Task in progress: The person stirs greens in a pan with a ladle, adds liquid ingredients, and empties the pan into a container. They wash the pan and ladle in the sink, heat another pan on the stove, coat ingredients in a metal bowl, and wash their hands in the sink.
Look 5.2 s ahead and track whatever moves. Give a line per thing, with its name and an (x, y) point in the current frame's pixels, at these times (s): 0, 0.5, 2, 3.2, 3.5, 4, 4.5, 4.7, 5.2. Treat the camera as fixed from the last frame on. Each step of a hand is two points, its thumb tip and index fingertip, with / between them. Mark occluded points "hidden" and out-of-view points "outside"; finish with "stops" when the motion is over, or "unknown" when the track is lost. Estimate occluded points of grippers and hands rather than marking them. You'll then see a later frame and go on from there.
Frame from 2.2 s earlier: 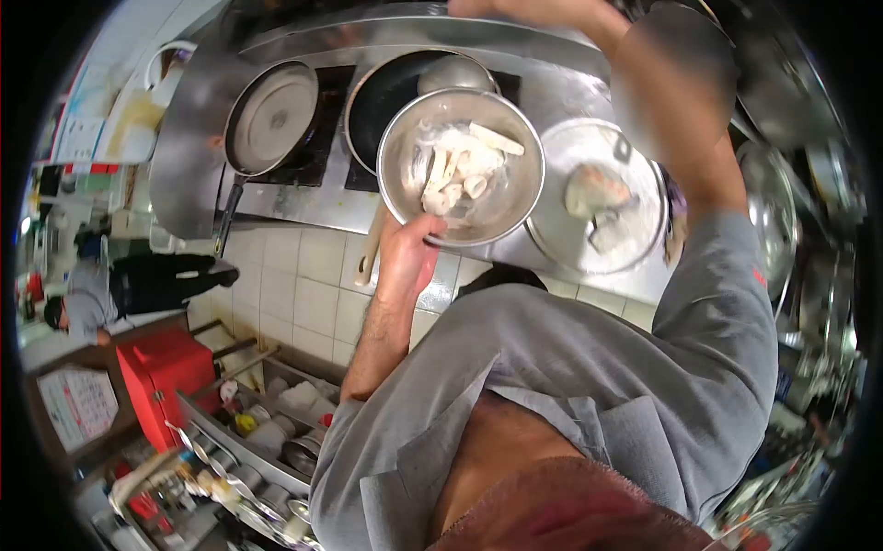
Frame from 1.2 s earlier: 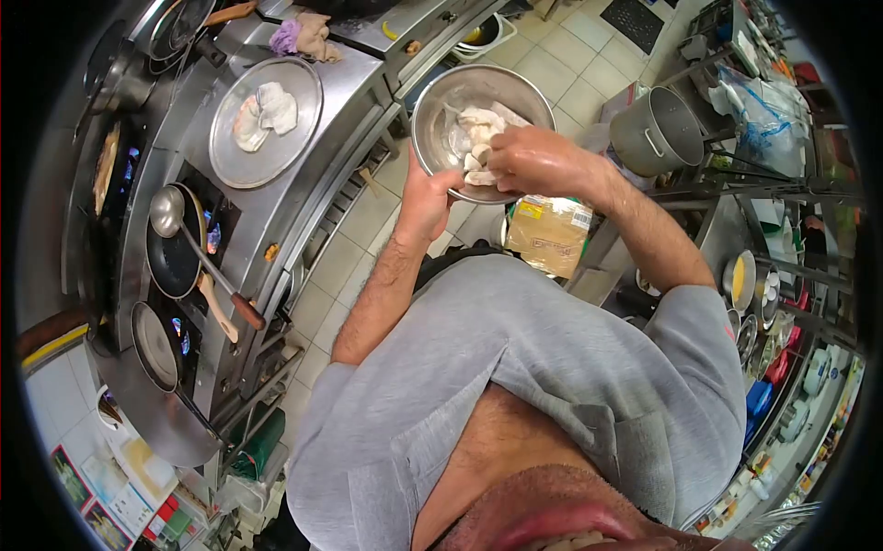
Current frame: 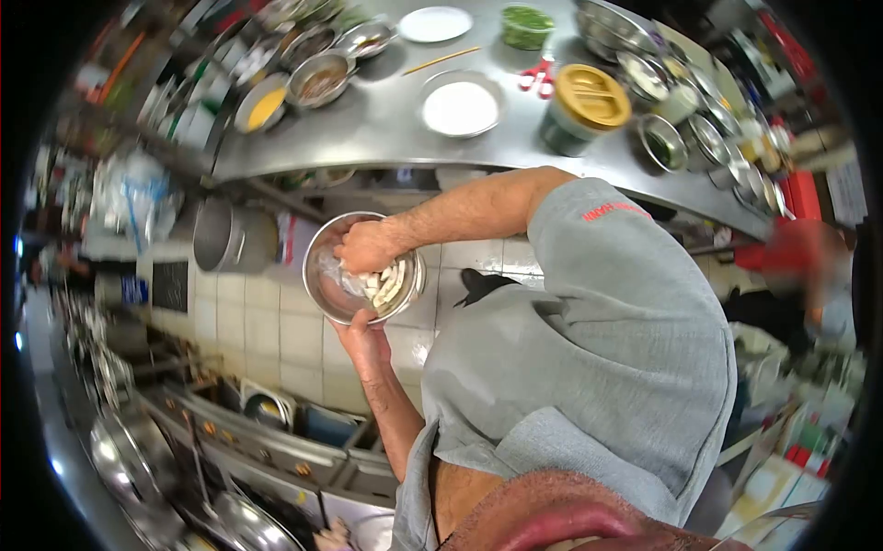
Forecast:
stainless steel mixing bowl: (362, 269) (466, 135) (708, 94) (679, 69) (675, 68) (675, 70) stops
handful of pale raw seafood pieces: (338, 267) (437, 99) (744, 51) (705, 86) (705, 86) (700, 84) (699, 83) stops
left hand: (367, 318)/(329, 288) (456, 176)/(440, 139) (708, 109)/(692, 84) (688, 87)/(667, 66) (685, 86)/(666, 68) stops
right hand: (362, 271)/(358, 266) (466, 109)/(444, 96) (742, 55)/(739, 49) (714, 76)/(712, 75) (714, 83)/(711, 81) (702, 87)/(694, 79) (700, 82)/(697, 84) (693, 85)/(689, 80) (696, 89)/(687, 78)

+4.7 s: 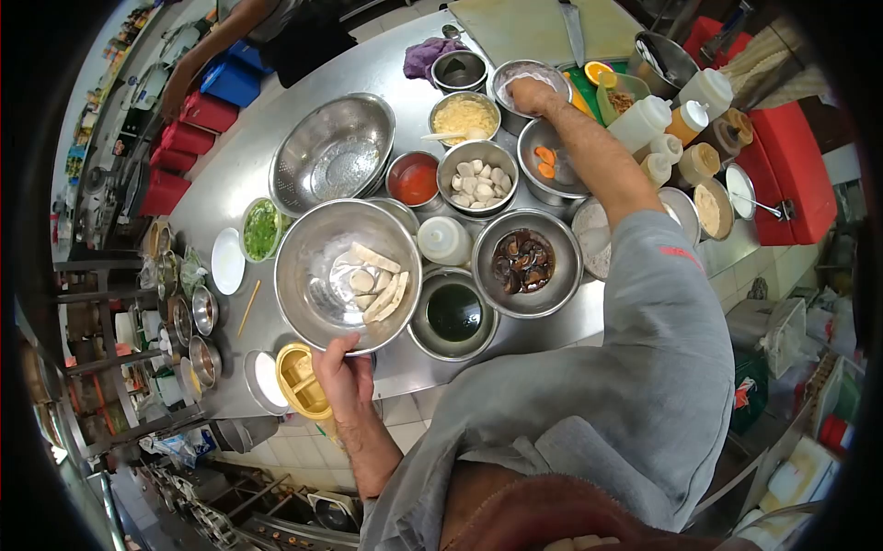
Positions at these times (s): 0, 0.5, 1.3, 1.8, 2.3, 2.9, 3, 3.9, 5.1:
stainless steel mixing bowl: (348, 277) (358, 274) (351, 274) (355, 273) (354, 273) (346, 289) (349, 284) (344, 550) outside
handful of pale raw seafood pieces: (519, 92) (513, 94) (517, 93) (513, 93) (518, 79) (521, 76) (526, 72) outside outside
left hand: (352, 335)/(329, 302) (356, 334)/(337, 301) (354, 333)/(333, 301) (355, 333)/(333, 300) (352, 333)/(335, 302) (349, 345)/(325, 312) (352, 343)/(327, 309) outside outside
right hand: (520, 92)/(513, 86) (522, 100)/(504, 91) (523, 104)/(506, 87) (525, 105)/(504, 89) (524, 84)/(515, 67) (527, 70)/(519, 55) (530, 70)/(523, 53) outside outside

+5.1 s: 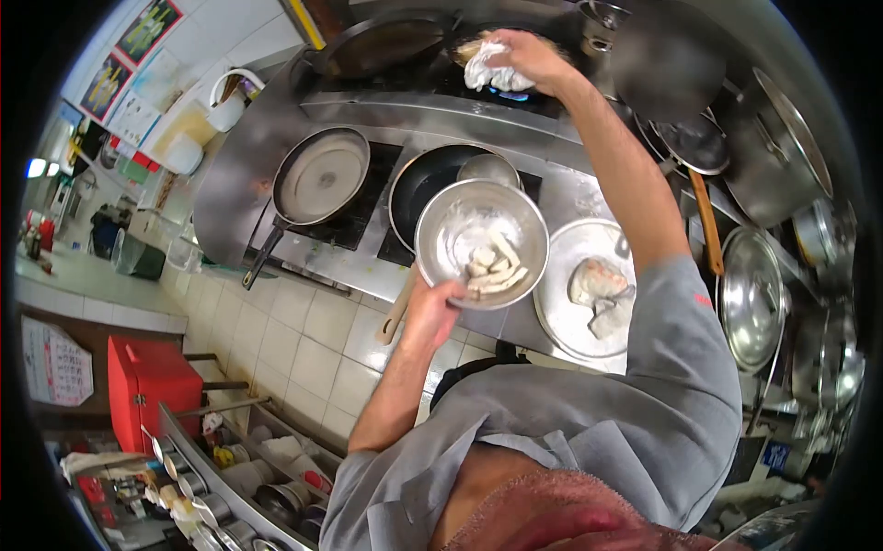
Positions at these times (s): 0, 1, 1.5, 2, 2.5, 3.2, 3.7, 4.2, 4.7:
stainless steel mixing bowl: (481, 244) (398, 266) (396, 277) (379, 284) (278, 373) (195, 378) (176, 265) (189, 184) (189, 184)
handful of pale raw seafood pieces: (494, 67) (464, 38) (467, 24) hidden hidden hidden hidden hidden hidden
white faucet handle: hidden hidden hidden hidden hidden hidden (230, 115) (258, 108) (266, 98)
left hand: (460, 287)/(447, 243) (394, 295)/(375, 273) (394, 309)/(375, 286) (375, 319)/(355, 293) (267, 416)/(261, 392) (181, 397)/(185, 390) (156, 275)/(162, 274) (178, 199)/(189, 199) (227, 123)/(237, 120)
right hand: (484, 60)/(479, 49) (468, 44)/(461, 35) (466, 27)/(465, 18) (462, 28)/(456, 29) (248, 180)/(250, 183) (153, 210)/(155, 213) (209, 134)/(211, 133) (264, 101)/(279, 100) (272, 96)/(282, 92)

